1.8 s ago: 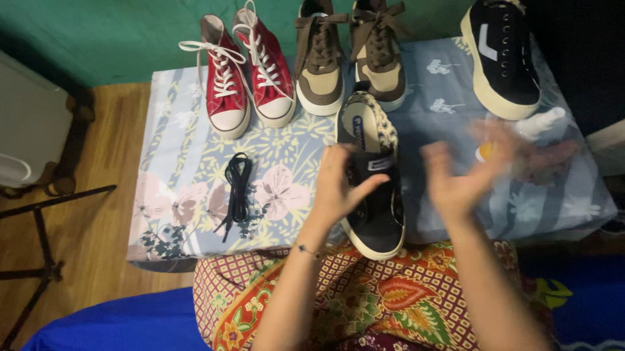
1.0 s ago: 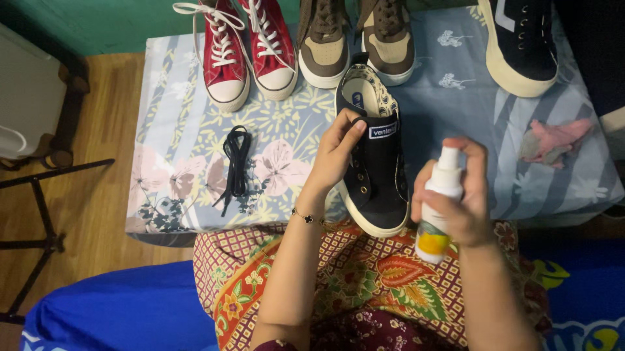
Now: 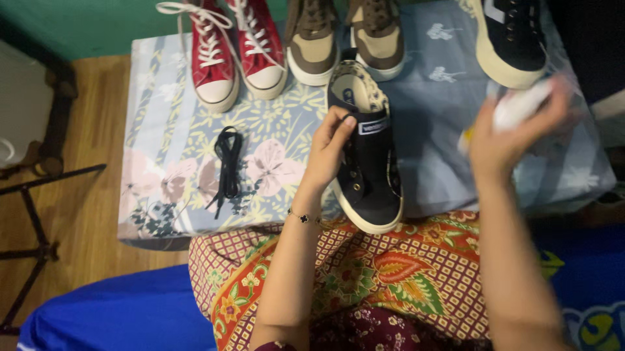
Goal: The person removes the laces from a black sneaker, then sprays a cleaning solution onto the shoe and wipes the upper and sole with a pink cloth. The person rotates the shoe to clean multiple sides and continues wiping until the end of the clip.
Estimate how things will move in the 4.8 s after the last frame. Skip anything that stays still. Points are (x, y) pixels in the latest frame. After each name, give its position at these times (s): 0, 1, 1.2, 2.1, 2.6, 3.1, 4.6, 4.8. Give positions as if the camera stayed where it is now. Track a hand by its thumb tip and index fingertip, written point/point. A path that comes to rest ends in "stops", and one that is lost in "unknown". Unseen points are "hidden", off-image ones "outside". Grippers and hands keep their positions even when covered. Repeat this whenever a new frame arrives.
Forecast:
black sneaker with cream sole: (365, 146) (350, 165) (359, 151) (355, 138) (356, 138) (360, 136) (364, 149) (365, 147)
white spray bottle with yellow label: (510, 115) (503, 100) stops
pink cloth: (485, 131) (359, 127) (354, 173) (335, 107) (360, 90) (369, 104) (339, 183) (319, 222)
right hand: (493, 105)/(540, 91) (366, 155)/(363, 142) (360, 187)/(354, 177) (358, 128)/(343, 114) (368, 128)/(361, 108) (376, 142)/(367, 128) (352, 203)/(341, 197) (345, 228)/(333, 222)

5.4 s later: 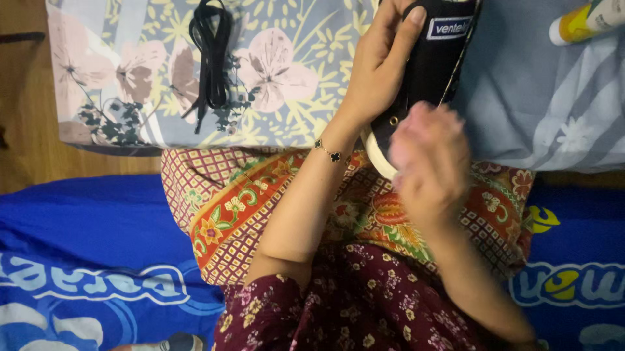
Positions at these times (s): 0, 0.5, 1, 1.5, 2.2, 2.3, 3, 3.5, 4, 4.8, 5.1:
black sneaker with cream sole: (430, 63) (415, 50) (427, 55) (427, 50) (435, 51) (432, 58) (439, 52) (438, 15) (424, 45) (443, 43) (439, 13)
pink cloth: (418, 141) (471, 23) outside (480, 12) outside (485, 30) (452, 114) (462, 44) (485, 7) (460, 87) (470, 36)
left hand: (415, 21)/(414, 30) (411, 11)/(413, 17) (424, 4)/(429, 14) (424, 0)/(428, 12) (428, 2)/(431, 16) (424, 4)/(429, 15) (424, 4)/(427, 14) outside/(424, 10) outside/(424, 10) outside/(423, 13) outside/(425, 8)
right hand: (413, 156)/(402, 142) (462, 40)/outside (478, 18)/outside (491, 27)/outside (519, 7)/outside (484, 66)/(509, 16) (451, 136)/(440, 117) (446, 85)/(448, 47) (471, 63)/(497, 6) (463, 105)/(452, 85) (460, 78)/(460, 49)

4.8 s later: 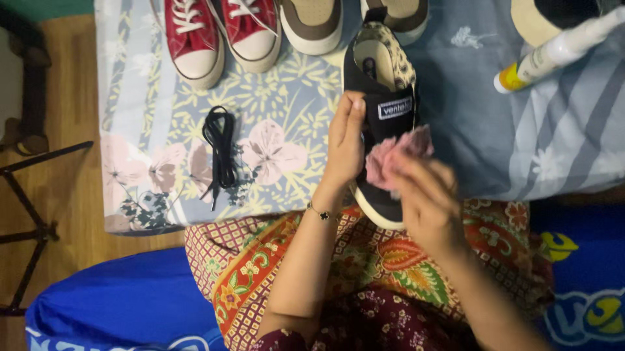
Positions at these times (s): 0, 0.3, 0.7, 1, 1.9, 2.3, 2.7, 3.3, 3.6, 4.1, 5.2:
black sneaker with cream sole: (386, 125) (376, 107) (383, 130) (380, 133) (377, 131) (376, 130) (376, 143) (378, 143) (378, 124) (384, 137) (399, 126)
pink cloth: (395, 158) (397, 122) (419, 184) (381, 185) (407, 193) (389, 222) (414, 153) (411, 140) (430, 153) (433, 161) (540, 148)
left hand: (356, 100)/(367, 107) (357, 99)/(366, 104) (354, 100)/(365, 104) (353, 102)/(362, 103) (349, 100)/(359, 101) (346, 99)/(355, 99) (379, 121)/(365, 98) (376, 104)/(349, 97) (383, 141)/(375, 114) (426, 228)/(369, 161) (346, 184)/(312, 145)
right hand: (403, 170)/(388, 157) (399, 150)/(392, 131) (411, 188)/(410, 180) (387, 192)/(387, 182) (394, 185)/(389, 182) (395, 222)/(388, 215) (417, 142)/(400, 109) (424, 117)/(413, 95) (430, 121)/(426, 106) (418, 153)/(427, 120) (605, 76)/(599, 95)

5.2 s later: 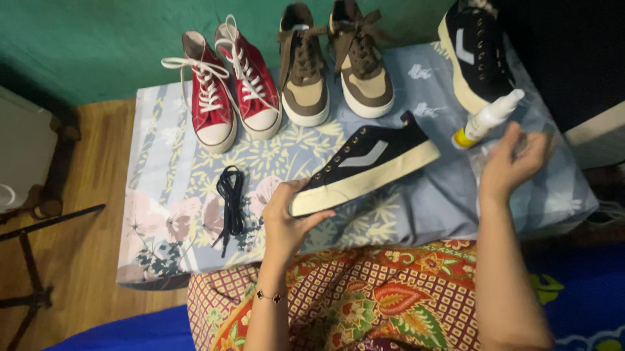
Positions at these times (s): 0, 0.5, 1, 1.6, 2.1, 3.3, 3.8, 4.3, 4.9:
black sneaker with cream sole: (369, 166) (366, 171) (352, 168) (353, 171) (359, 176) (357, 172) (370, 167) (364, 180) (356, 182)
white spray bottle with yellow label: (486, 121) (484, 115) (351, 216) (438, 195) (402, 204) (551, 160) stops
pink cloth: (481, 166) (481, 166) (481, 166) (481, 166) (481, 166) (360, 146) (335, 145) (380, 112) (424, 117)
left hand: (334, 214)/(305, 183) (324, 216)/(300, 183) (306, 212)/(283, 189) (309, 214)/(286, 190) (312, 215)/(291, 190) (315, 209)/(302, 190) (315, 208)/(302, 190) (310, 205)/(298, 187) (303, 203)/(291, 186)
right hand: (510, 130)/(513, 143) (471, 109)/(531, 76) (332, 214)/(323, 184) (400, 183)/(413, 146) (378, 189)/(382, 156) (371, 168)/(359, 153) (347, 177)/(336, 166) (384, 147)/(378, 127) (430, 149)/(416, 138)

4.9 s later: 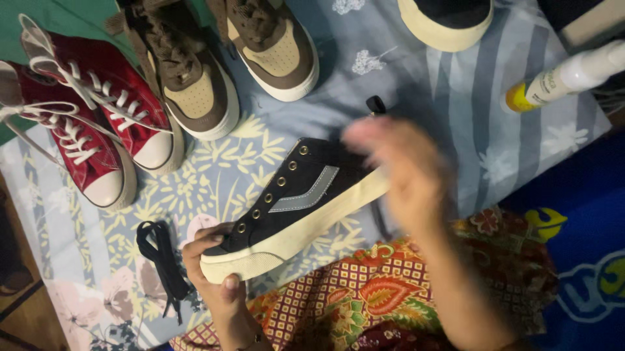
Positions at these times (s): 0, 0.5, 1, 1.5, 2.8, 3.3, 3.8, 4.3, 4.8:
black sneaker with cream sole: (301, 205) (297, 203) (300, 201) (284, 218) (288, 228) (285, 211) (299, 194) (320, 177) (313, 179)
pink cloth: (366, 135) (369, 136) (273, 203) (246, 271) (264, 211) (299, 187) (288, 174) (274, 194) (294, 189)
left hand: (234, 276)/(216, 238) (232, 277)/(211, 239) (245, 271)/(226, 232) (263, 273)/(230, 243) (263, 281)/(232, 257) (270, 284)/(224, 243) (274, 265)/(245, 229) (279, 263)/(251, 233) (275, 259)/(240, 227)
right hand: (387, 154)/(364, 143) (382, 146)/(358, 122) (284, 209)/(276, 196) (263, 261)/(249, 265) (283, 210)/(259, 203) (321, 207)/(300, 193) (301, 195)/(283, 184) (293, 220)/(274, 209) (306, 210)/(292, 202)

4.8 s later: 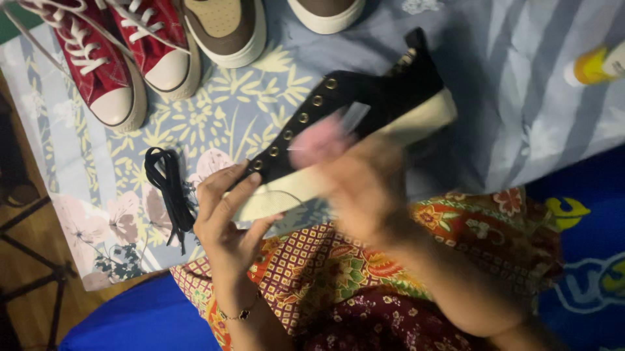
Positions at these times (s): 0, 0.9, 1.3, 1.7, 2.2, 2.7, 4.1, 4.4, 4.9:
black sneaker with cream sole: (337, 137) (343, 135) (336, 134) (345, 138) (327, 151) (280, 177) (247, 199) (252, 193) (261, 185)
white spray bottle with yellow label: (601, 64) (601, 64) (601, 64) (601, 64) (548, 126) (377, 208) (361, 212) (368, 216) (376, 212)
pink cloth: (320, 141) (459, 90) (402, 116) (510, 102) (485, 122) stops
left hand: (287, 214)/(255, 177) (291, 212)/(258, 173) (288, 210)/(256, 172) (289, 208)/(256, 178) (270, 211)/(238, 185) (265, 223)/(221, 191) (253, 233)/(214, 203) (255, 229)/(216, 202) (257, 228)/(219, 199)
right hand: (328, 167)/(316, 156) (445, 132)/(440, 105) (394, 139)/(391, 124) (480, 129)/(535, 93) (576, 139)/outside (305, 230)/(286, 213) (279, 236)/(261, 222) (283, 236)/(271, 221) (297, 230)/(289, 213)

